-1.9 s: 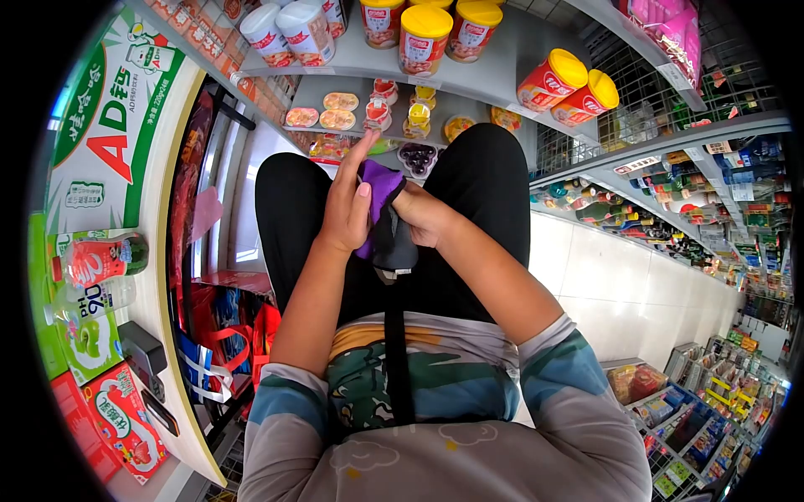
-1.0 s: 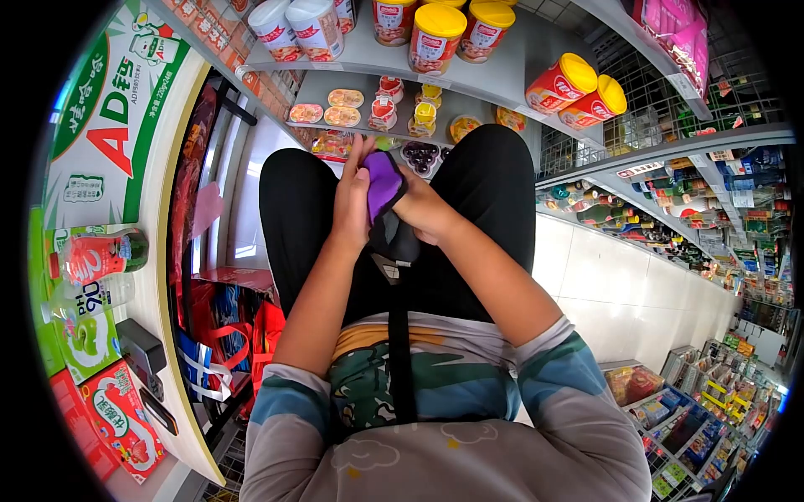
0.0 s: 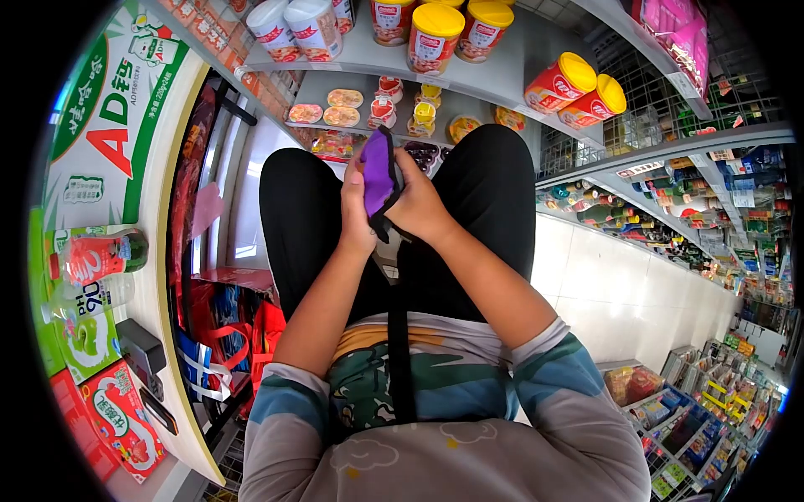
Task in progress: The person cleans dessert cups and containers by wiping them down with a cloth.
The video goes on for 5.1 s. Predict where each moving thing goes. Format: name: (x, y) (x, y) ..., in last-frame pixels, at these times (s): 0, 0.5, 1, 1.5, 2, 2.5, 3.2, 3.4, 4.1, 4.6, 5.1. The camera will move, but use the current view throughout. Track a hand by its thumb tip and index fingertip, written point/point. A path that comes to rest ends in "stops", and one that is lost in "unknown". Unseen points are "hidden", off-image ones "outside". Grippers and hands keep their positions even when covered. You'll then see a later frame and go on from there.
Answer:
purple and gray cloth: (381, 182) (417, 222) (407, 201) (415, 209) (380, 174) (373, 183) (403, 217) (370, 176) (357, 188) (376, 196) (402, 222)
round orange fruit jelly cup: hidden (396, 224) (396, 214) (396, 204) hidden hidden (379, 173) hidden hidden hidden (348, 186)
left hand: (349, 167)/(375, 145) (411, 230)/(416, 161) (399, 192)/(387, 142) (419, 213)/(415, 171) (355, 167)/(385, 154) (360, 175)/(385, 165) (385, 172)/(377, 142) (352, 165)/(378, 152) (355, 198)/(367, 169) (347, 173)/(377, 164) (318, 168)/(358, 148)
right hand: (361, 205)/(377, 157) (399, 173)/(378, 188) (404, 165)/(396, 160) (399, 165)/(388, 171) (379, 185)/(388, 160) (366, 193)/(385, 160) (396, 171)/(392, 169) (380, 190)/(392, 171) (363, 208)/(371, 153) (377, 190)/(388, 158) (404, 192)/(406, 152)

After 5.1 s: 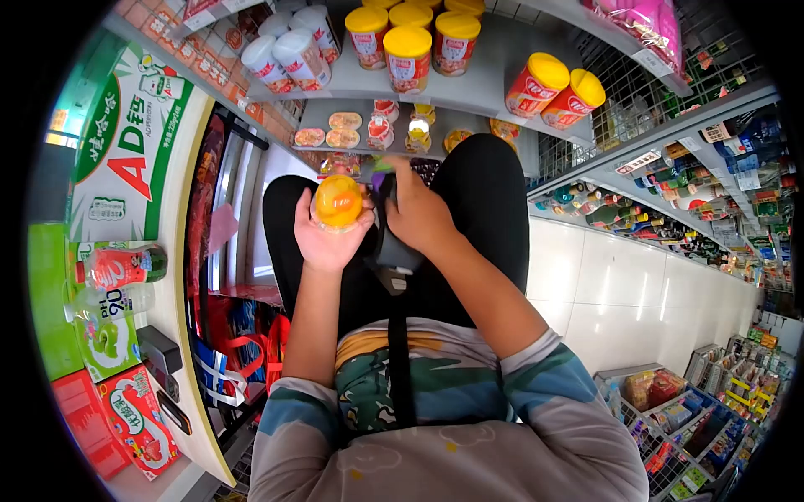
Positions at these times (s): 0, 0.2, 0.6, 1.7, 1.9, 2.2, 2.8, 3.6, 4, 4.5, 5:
purple and gray cloth: (392, 232) (397, 259) (413, 270) (432, 332) (440, 351) (420, 340) (410, 319) (407, 311) (411, 309) stops
round orange fruit jelly cup: (338, 202) (348, 200) (399, 228) (420, 236) (471, 302) (467, 304) (477, 142) (461, 116) (461, 118) (462, 117) hidden
left hand: (312, 188)/(344, 168) (313, 194)/(337, 182) (362, 223)/(373, 215) (398, 242)/(432, 249) (463, 292)/(467, 264) (467, 290)/(471, 271) (421, 246)/(431, 228) (419, 242)/(434, 229) (424, 242)/(440, 228) stops
right hand: (392, 204)/(391, 167) (369, 249)/(378, 198) (391, 257)/(410, 216) (508, 299)/(485, 279) (517, 286)/(516, 285) (492, 304)/(504, 309) (488, 140)/(490, 153) (472, 109)/(470, 114) (472, 113)/(471, 120) (469, 112)/(474, 103) (455, 120)/(464, 109)

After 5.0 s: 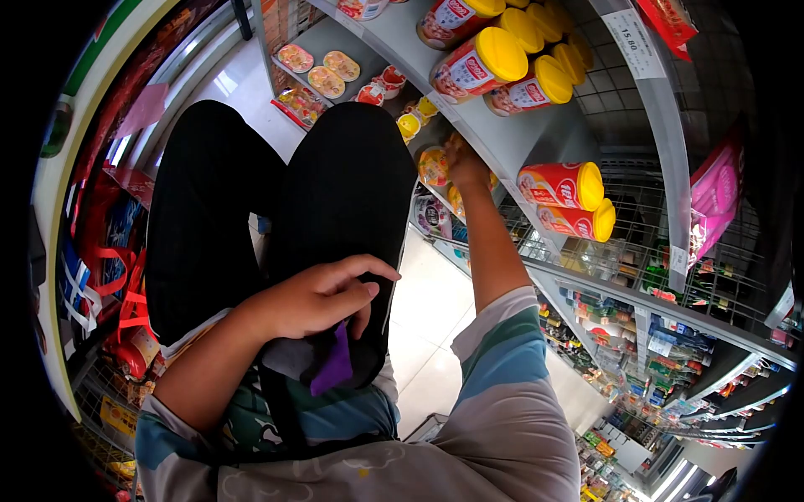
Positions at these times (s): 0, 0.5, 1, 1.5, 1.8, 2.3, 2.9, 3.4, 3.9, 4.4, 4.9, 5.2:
purple and gray cloth: (324, 358) (326, 356) (325, 354) (322, 352) (316, 353) (306, 360) (292, 373) (261, 321) (274, 274) (271, 271) (263, 267) (276, 263)
yellow pudding cup in cardboard sleeve: (408, 125) (408, 125) (408, 125) (408, 125) (405, 124) (424, 161) (390, 293) (303, 223) (280, 157) (258, 148) (250, 147) (239, 150)
left hand: (372, 293)/(394, 280) (378, 290)/(398, 279) (381, 290)/(401, 281) (376, 288)/(398, 281) (371, 290)/(392, 283) (355, 292)/(378, 289) (316, 317)/(346, 260) (282, 238)/(323, 215) (263, 159)/(293, 159) (230, 138)/(285, 149) (226, 142)/(280, 145) (224, 151)/(265, 141)
right hand: (450, 144)/(464, 137) (449, 133)/(458, 125) (444, 129)/(456, 119) (420, 112)/(440, 98) (403, 140)/(412, 105) (410, 170)/(437, 151) (420, 314)/(441, 231) (328, 224)/(321, 151) (317, 177)/(303, 169) (285, 238)/(284, 241) (255, 302)/(262, 272) (278, 274)/(280, 267)

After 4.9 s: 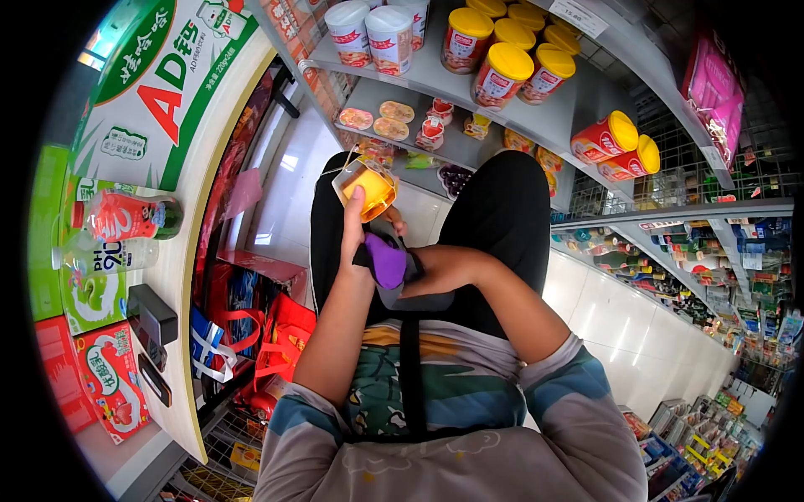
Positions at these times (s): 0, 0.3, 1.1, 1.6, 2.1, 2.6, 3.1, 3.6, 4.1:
purple and gray cloth: (402, 270) (412, 265) (437, 205) (423, 172) (428, 190) (426, 189) (424, 181) (428, 190) (414, 195)
yellow pudding cup in cardboard sleeve: (367, 188) (360, 192) (357, 194) (398, 203) (404, 212) (409, 217) (403, 211) (397, 209) (385, 213)
left hand: (350, 187)/(389, 181) (352, 193)/(377, 181) (342, 194)/(368, 182) (389, 198)/(407, 194) (391, 199)/(412, 193) (402, 203)/(414, 197) (406, 201)/(406, 191) (385, 200)/(396, 189) (369, 197)/(395, 194)
right hand: (401, 299)/(399, 280) (417, 268)/(414, 270) (427, 196)/(432, 197) (454, 196)/(430, 187) (404, 246)/(412, 180) (402, 246)/(410, 190) (416, 209)/(412, 189) (438, 192)/(425, 196) (413, 230)/(403, 200)

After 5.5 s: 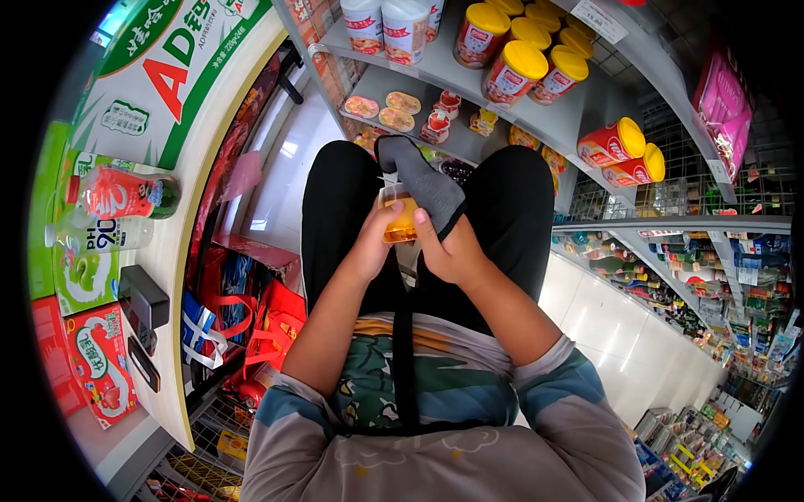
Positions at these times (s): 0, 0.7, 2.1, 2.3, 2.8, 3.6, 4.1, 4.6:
purple and gray cloth: (425, 184) (422, 182) (556, 272) (525, 299) (504, 293) (512, 279) (475, 313) (476, 288)
yellow pudding cup in cardboard sleeve: (398, 216) (401, 216) (451, 305) (443, 307) (434, 313) (421, 325) (401, 323) (405, 313)
left hand: (391, 201)/(411, 194) (396, 204)/(408, 194) (461, 332)/(451, 281) (461, 336)/(455, 280) (448, 336)/(444, 272) (443, 340)/(413, 278) (429, 331)/(409, 276) (431, 324)/(404, 255)
right hand: (419, 212)/(412, 180) (422, 208)/(413, 177) (538, 343)/(537, 288) (503, 369)/(508, 318) (472, 356)/(487, 295) (475, 339)/(476, 311) (444, 385)/(449, 340) (446, 353)/(444, 299)

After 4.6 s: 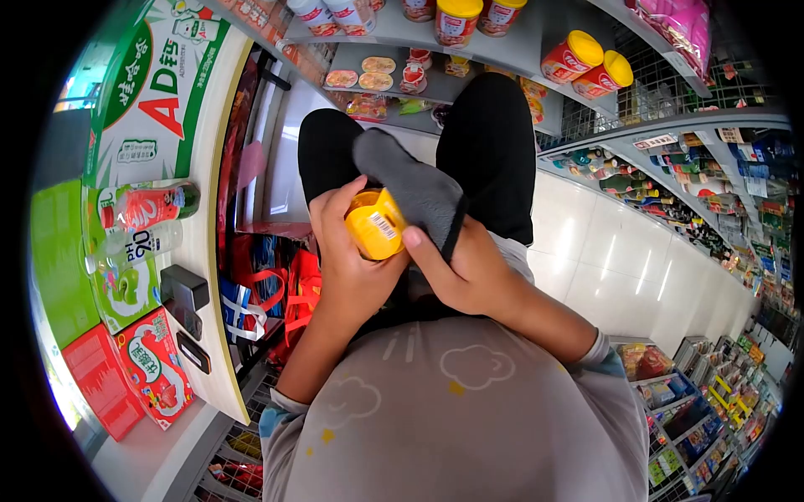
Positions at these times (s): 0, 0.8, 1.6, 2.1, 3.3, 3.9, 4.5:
purple and gray cloth: (418, 191) (392, 198) (430, 213) (435, 189) (427, 200) (415, 185) (406, 209)
yellow pudding cup in cardboard sleeve: (376, 225) hidden (400, 240) (376, 207) (411, 247) (388, 232) (370, 232)
left hand: (404, 234)/(361, 178) (394, 242)/(361, 190) (397, 259)/(380, 201) (384, 207)/(365, 180) (424, 271)/(414, 195) (401, 254)/(389, 198) (394, 235)/(364, 189)
right hand: (403, 245)/(397, 204) (402, 287)/(388, 249) (452, 213)/(421, 203) (422, 258)/(417, 221) (428, 195)/(406, 211) (421, 253)/(418, 226) (430, 224)/(434, 224)

